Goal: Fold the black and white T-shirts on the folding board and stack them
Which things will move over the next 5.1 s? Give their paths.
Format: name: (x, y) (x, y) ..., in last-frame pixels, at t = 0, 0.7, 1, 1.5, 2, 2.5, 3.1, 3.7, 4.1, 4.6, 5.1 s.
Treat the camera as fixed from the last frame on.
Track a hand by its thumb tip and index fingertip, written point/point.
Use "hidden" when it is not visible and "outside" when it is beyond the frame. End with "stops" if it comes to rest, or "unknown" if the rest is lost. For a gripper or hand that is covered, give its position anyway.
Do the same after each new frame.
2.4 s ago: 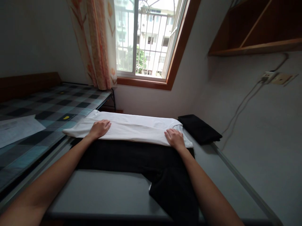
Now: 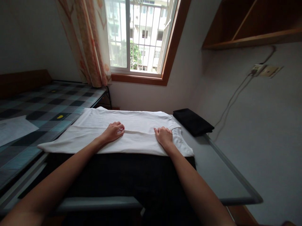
left hand: (124, 131)/(123, 131) (123, 130)/(123, 130) (123, 129)/(123, 129) (136, 145)/(141, 137) (130, 135)/(131, 128) (122, 131)/(123, 126) (122, 131)/(122, 126) (124, 133)/(124, 125) (126, 135)/(126, 127) (128, 138)/(128, 130) (118, 123)/(117, 118)
right hand: (155, 129)/(158, 132) (155, 128)/(157, 133) (157, 128)/(159, 132) (150, 131)/(152, 136) (151, 131)/(153, 137) (151, 132)/(153, 137) (152, 131)/(154, 137) (152, 131)/(153, 136) (154, 133)/(155, 138) (158, 137)/(159, 142) (157, 136)/(159, 141)

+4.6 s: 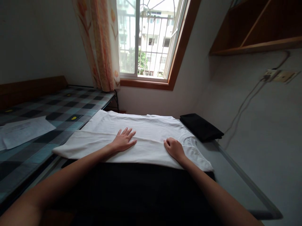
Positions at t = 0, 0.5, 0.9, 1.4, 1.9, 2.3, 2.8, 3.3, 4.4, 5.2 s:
left hand: (136, 141)/(136, 133) (126, 126)/(125, 121) stops
right hand: (165, 141)/(167, 147) (164, 140)/(166, 145) (170, 120)/(170, 119) (168, 116)/(169, 116) (169, 113)/(170, 113) (171, 116)/(172, 119) unknown

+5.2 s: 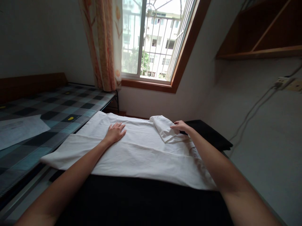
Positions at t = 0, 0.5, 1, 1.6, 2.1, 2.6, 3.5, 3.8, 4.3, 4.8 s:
right hand: (171, 127)/(173, 126) (178, 110)/(177, 110) (154, 126)/(153, 126) (175, 146)/(168, 134) (178, 134)/(176, 135) (181, 126)/(180, 124) (181, 130)/(182, 126) (181, 131)/(179, 128) (184, 130)/(180, 127) (177, 130)/(178, 126)

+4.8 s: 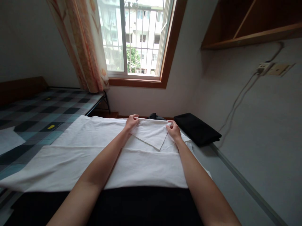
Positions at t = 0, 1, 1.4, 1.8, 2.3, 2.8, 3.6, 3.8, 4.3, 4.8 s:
left hand: (138, 119)/(139, 116) (138, 130)/(139, 122) (147, 124)/(148, 121) (158, 134)/(155, 125) (151, 128)/(149, 122) (118, 120)/(121, 118) (100, 119)/(101, 118) (95, 119)/(96, 117) (79, 117)/(78, 117) (70, 121)/(70, 123)
right hand: (167, 126)/(167, 122) (166, 138)/(165, 138) (169, 132)/(167, 131) (160, 128)/(162, 123) (158, 129)/(161, 123) (159, 129)/(160, 124) (160, 129)/(161, 124) (160, 129)/(161, 124) (160, 129)/(161, 124) (166, 124)/(165, 120)

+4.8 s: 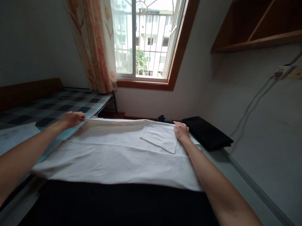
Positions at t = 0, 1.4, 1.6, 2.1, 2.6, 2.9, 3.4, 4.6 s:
white T-shirt: (132, 151) (132, 153) (132, 154) (131, 156) (131, 155) (130, 156) stops
left hand: (84, 119)/(84, 120) (67, 134)/(70, 135) (75, 141)/(84, 134) (114, 145)/(121, 140) (150, 145)/(151, 146) (151, 147)/(149, 147) (148, 147)/(146, 148) (151, 150)/(150, 153)
right hand: (175, 126)/(173, 122) (194, 149)/(190, 147) (193, 152)/(190, 149) (193, 150)/(192, 150) (191, 148)/(189, 145) (189, 151)/(188, 147) (191, 150)/(190, 149) (195, 155)/(194, 155)

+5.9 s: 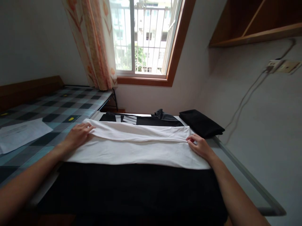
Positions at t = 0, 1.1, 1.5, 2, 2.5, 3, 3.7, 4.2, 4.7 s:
right hand: (189, 141)/(187, 141) (188, 139)/(188, 142) (174, 129)/(173, 131) (149, 134)/(152, 128) (160, 130)/(164, 126) (160, 131)/(163, 127) unknown

